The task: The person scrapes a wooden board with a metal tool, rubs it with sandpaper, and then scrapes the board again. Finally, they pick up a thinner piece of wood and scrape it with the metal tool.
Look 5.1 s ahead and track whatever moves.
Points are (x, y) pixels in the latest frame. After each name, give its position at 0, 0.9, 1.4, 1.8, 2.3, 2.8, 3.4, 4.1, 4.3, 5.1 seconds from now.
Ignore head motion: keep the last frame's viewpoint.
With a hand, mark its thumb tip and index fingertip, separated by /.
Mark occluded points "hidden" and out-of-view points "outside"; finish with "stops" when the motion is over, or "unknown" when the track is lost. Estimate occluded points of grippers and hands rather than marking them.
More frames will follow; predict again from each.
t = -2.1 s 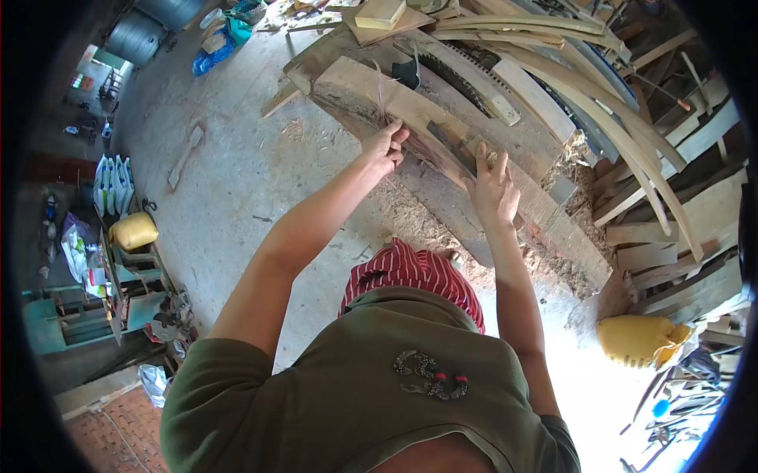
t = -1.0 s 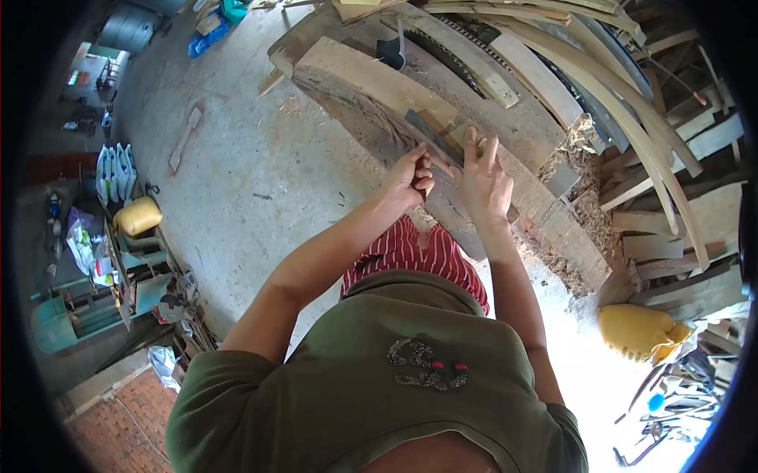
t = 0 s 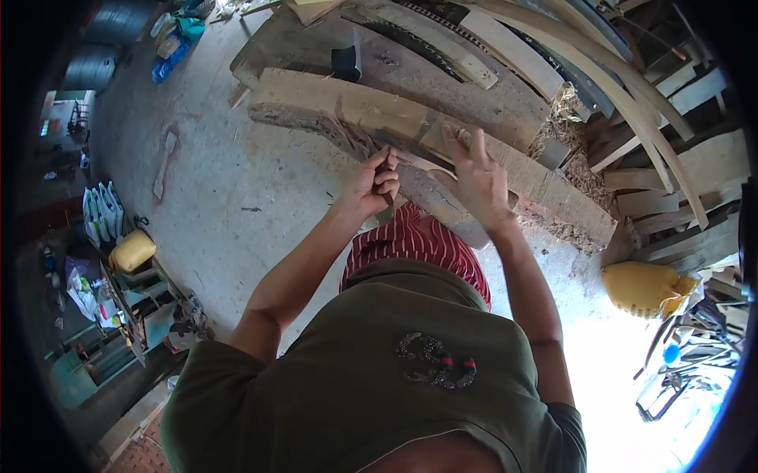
thick curved wooden board: (436, 132) (436, 132) (436, 132) (416, 122) (411, 122) (412, 125) (422, 128) (407, 134) (406, 139) (495, 170)
large wooden-handled knife: (436, 158) (444, 167) (431, 151) (422, 142) (422, 144) (423, 145) (429, 142) (406, 126) (406, 129) (370, 115)
strips of bark: (361, 144) (353, 144) (350, 143) (348, 146) (314, 161) (184, 196) (327, 127) (318, 139) (259, 157) hidden
left hand: (382, 147)/(389, 150) (380, 149)/(380, 155) (373, 146)/(375, 152) (368, 145)/(372, 154) (335, 166)/(334, 174) (203, 173)/(202, 186) (350, 135)/(354, 149) (346, 146)/(348, 145) (281, 157)/(278, 160) (608, 157)/(598, 134)
right hand: (447, 170)/(452, 129) (458, 175)/(459, 165) (437, 156)/(443, 145) (430, 142)/(444, 120) (427, 154)/(442, 136) (428, 151)/(434, 135) (434, 151)/(443, 132) (406, 153)/(422, 107) (406, 152)/(422, 106) (402, 136)/(406, 106)

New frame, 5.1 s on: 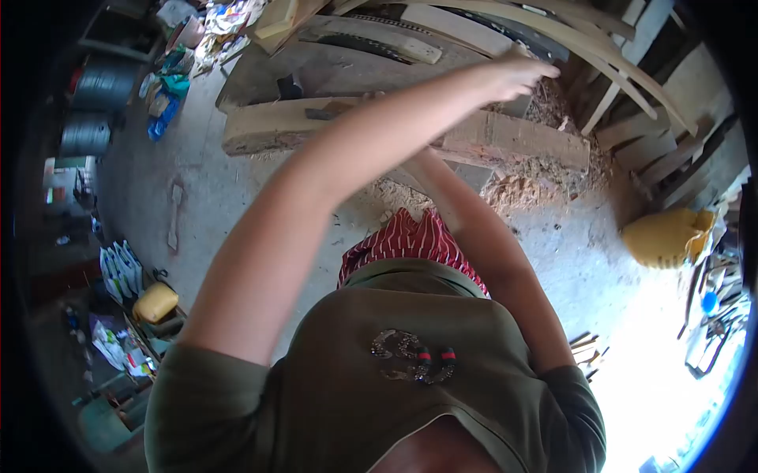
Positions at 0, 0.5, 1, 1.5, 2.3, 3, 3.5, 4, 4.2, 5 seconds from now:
thick curved wooden board: (456, 135) (366, 124) stops
large wooden-handled knife: (326, 115) (359, 122) (362, 123) (362, 123) (365, 124) (362, 122) (355, 118) (454, 51) (435, 47) (437, 42)
left hand: (556, 80)/(543, 67) (270, 137)/(273, 150) (284, 140)/(289, 148) (287, 141)/(281, 137) (277, 139)/(276, 138) (177, 139)/(183, 136) (466, 91)/(462, 45) (341, 120)/(336, 100) (341, 121)/(337, 102) (302, 78)/(280, 68)
right hand: (358, 125)/(357, 99) (363, 142)/(365, 98) (363, 140)/(365, 98) (363, 141)/(365, 97) (364, 140)/(363, 98) (363, 142)/(365, 96) (371, 134)/(369, 92) (452, 58)/(458, 47) (440, 50)/(439, 40) (443, 49)/(436, 31)

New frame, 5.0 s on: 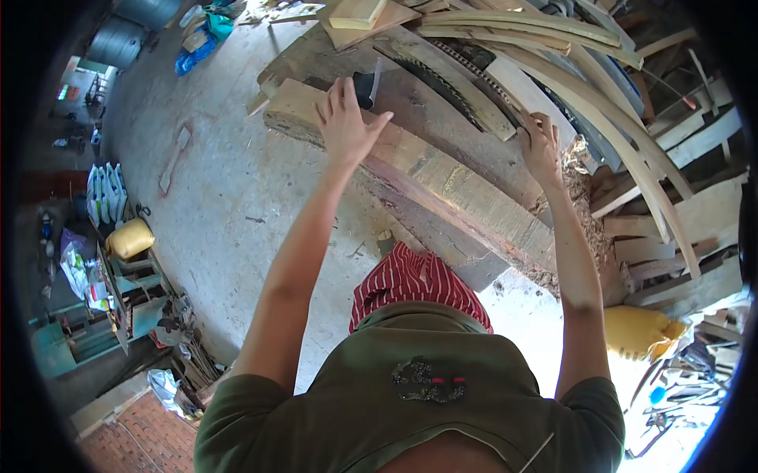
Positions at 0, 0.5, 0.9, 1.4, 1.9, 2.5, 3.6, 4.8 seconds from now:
thick curved wooden board: (436, 180) (436, 180) (436, 180) (465, 199) (461, 195) (464, 195) (474, 189) (458, 187)
dark sandpaper sheet: (365, 89) (447, 125) (428, 179) (521, 232) (586, 270) (575, 271) (598, 278) (605, 252)
left hand: (378, 104)/(357, 82) (407, 134)/(422, 128) (371, 154)/(383, 132) (440, 149)/(438, 142) (439, 149)/(436, 142) (438, 148)/(435, 143) (439, 147)/(429, 138) (434, 146)/(429, 140)
right hand: (522, 131)/(524, 110) (458, 155)/(447, 105) (424, 206)/(421, 171) (532, 261)/(544, 233) (571, 280)/(589, 264) (565, 288)/(578, 265) (594, 286)/(595, 274) (587, 271)/(596, 253)

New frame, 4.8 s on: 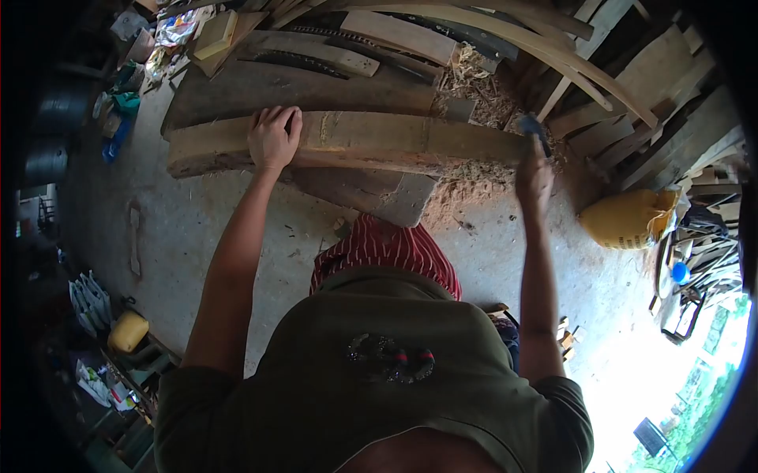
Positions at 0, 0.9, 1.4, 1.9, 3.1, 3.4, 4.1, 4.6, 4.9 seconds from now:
thick curved wooden board: (353, 140) (329, 135) (309, 134) (287, 134) (311, 137) (316, 139) (315, 145) stops
large wooden-handled knife: (391, 57) (391, 57) (391, 57) (391, 57) (370, 44) (380, 48) (337, 124) (313, 95) (318, 109)
dark sandpaper sheet: (533, 134) (404, 114) (412, 108) (319, 121) (242, 79) stops
left hand: (299, 111)/(296, 109) (287, 111)/(287, 102) (173, 162)/(162, 163) (176, 158)/(174, 160) stops
right hand: (520, 160)/(521, 139) (395, 143)/(398, 109) (392, 129)/(391, 102) (318, 147)/(294, 126) (362, 46)/(360, 27) (382, 60)/(379, 48) (352, 126)/(330, 107) (324, 94)/(308, 84) (320, 101)/(307, 94)

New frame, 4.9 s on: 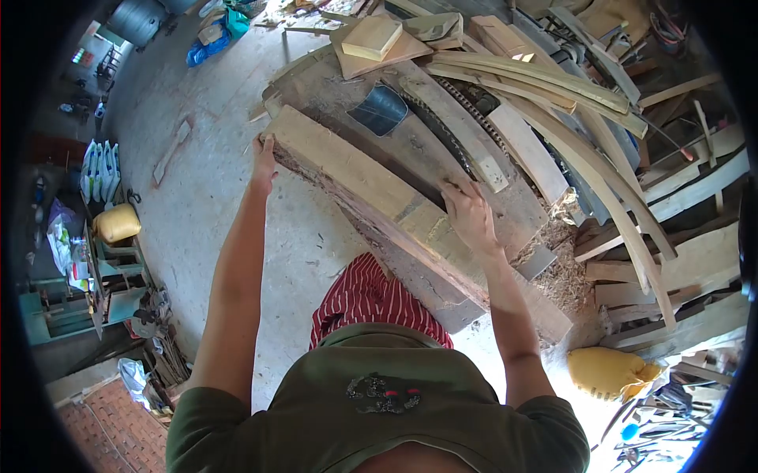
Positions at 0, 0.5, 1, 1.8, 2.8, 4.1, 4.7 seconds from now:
thick curved wooden board: (412, 220) (405, 225) (439, 202) (459, 245) (442, 246) stops
small metal scraping knife: hidden hidden hidden (603, 145) (506, 296) (540, 313) (546, 304)
left hand: (271, 133)/(263, 133) (266, 142)/(263, 140) (402, 157)/(416, 147) (411, 205)/(418, 185) (417, 200)/(418, 187) stops
right hand: (448, 196)/(441, 182) (454, 199)/(455, 181) (544, 210)/(551, 198) (605, 162)/(610, 153) (490, 319)/(508, 300) (520, 336)/(542, 319) (542, 330)/(557, 312)

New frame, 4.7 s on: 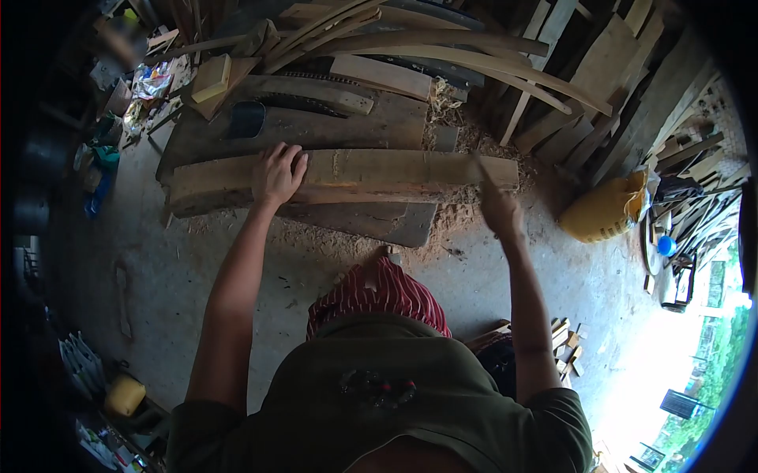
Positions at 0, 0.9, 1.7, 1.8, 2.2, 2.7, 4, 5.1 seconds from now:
thick curved wooden board: (349, 175) (336, 175) (328, 176) (325, 175) (319, 178) (277, 177) stops
small metal scraping knife: (480, 167) (448, 154) (410, 158) (372, 167) (348, 185) (310, 192) (282, 165) (215, 166)
left hand: (304, 155)/(298, 150) (301, 155)/(294, 151) (297, 154)/(293, 150) (297, 154)/(293, 151) (294, 150)/(291, 141) (164, 194)/(161, 189) (167, 193)/(178, 181) (168, 193)/(179, 180)
right hand: (496, 188)/(495, 165) (455, 165)/(444, 146) (420, 177)/(413, 158) (388, 202)/(381, 168) (364, 220)/(356, 187) (309, 196)/(307, 193) (281, 193)/(281, 165) (218, 189)/(217, 163)

